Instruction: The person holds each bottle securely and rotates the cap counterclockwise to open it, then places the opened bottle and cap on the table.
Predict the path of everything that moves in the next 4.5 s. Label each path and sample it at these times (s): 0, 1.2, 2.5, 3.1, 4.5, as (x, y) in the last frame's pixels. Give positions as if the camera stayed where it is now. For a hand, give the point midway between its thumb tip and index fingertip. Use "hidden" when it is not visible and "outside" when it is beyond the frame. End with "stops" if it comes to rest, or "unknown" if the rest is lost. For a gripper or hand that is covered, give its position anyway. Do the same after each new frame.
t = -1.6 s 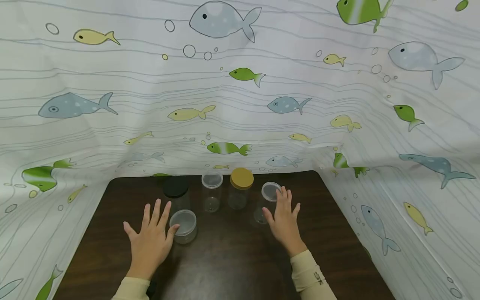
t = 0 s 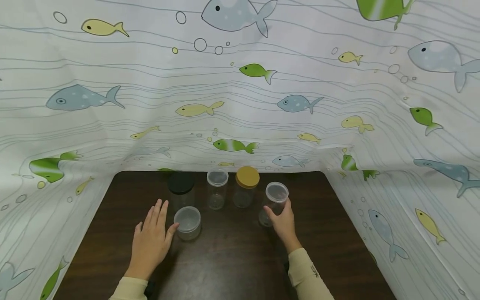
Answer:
tall clear plastic jar: (271, 207) (229, 238) (227, 258) (227, 256) (222, 248)
translucent round screw lid: (277, 192) (222, 231) (216, 238) (216, 238) (204, 231)
left hand: (167, 215) (212, 230) (218, 239) (218, 239) (207, 231)
right hand: (271, 203) (224, 238) (216, 249) (216, 250) (218, 253)

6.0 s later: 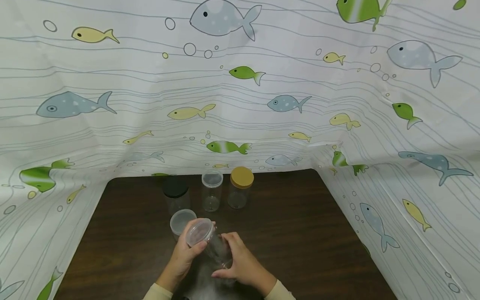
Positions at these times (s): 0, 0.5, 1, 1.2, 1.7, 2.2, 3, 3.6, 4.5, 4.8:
tall clear plastic jar: (216, 249) (218, 260) (219, 263) (218, 259) (218, 255) (221, 260) (220, 254) (217, 258) (216, 257) (214, 254)
right hand: (211, 258) (217, 253) (214, 258) (213, 256) (211, 255) (220, 251) (215, 255) (220, 249) (214, 256) (210, 257)

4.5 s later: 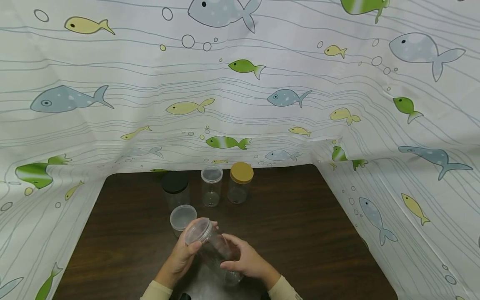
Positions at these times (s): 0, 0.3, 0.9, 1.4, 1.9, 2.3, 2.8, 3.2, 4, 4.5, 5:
left hand: (201, 231) (199, 230) (196, 231) (198, 234) (197, 230) (198, 233) (200, 231) (198, 229) (196, 225) (194, 230) (189, 227)

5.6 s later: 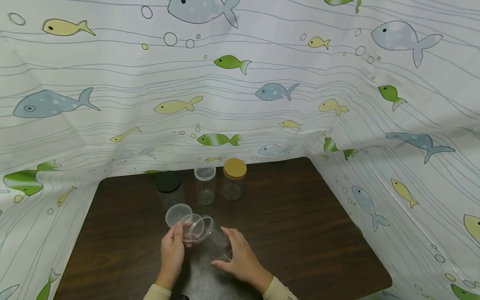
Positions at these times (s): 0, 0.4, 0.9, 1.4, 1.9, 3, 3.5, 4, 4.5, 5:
tall clear plastic jar: (215, 241) (221, 234) (242, 221) (258, 207) (264, 198) (265, 192) stops
translucent round screw lid: (191, 228) (193, 231) (203, 231) (205, 235) (204, 241) (204, 236) stops
left hand: (179, 225) (182, 228) (192, 231) (196, 239) (196, 247) (192, 241) stops
right hand: (211, 248) (219, 241) (239, 225) (254, 210) (260, 202) (262, 195) (263, 195) (249, 209) (234, 192) (232, 183)

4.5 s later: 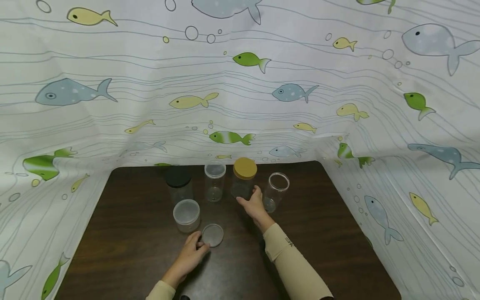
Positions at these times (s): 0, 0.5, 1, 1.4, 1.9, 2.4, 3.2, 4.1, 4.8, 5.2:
clear jar with yellow lid: (243, 179) (243, 178) (244, 178) (245, 183) (240, 195) (230, 215) (216, 234) (215, 237) (214, 235) (222, 249)
left hand: (200, 240) (200, 239) (201, 241) (200, 242) (202, 242) (205, 236) (207, 228) (203, 234) (205, 227) (206, 234)
right hand: (243, 192) (242, 182) (242, 179) (242, 183) (238, 196) (230, 219) (217, 239) (214, 243) (215, 241) (222, 244)

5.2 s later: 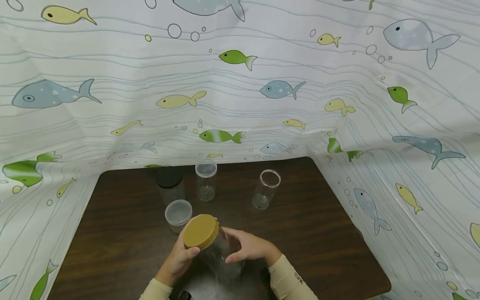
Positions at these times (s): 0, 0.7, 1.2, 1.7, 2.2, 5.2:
clear jar with yellow lid: (213, 247) (206, 236) (206, 240) (207, 246) (207, 237) (213, 240)
left hand: (197, 233) (194, 225) (188, 230) (191, 237) (191, 225) (202, 240)

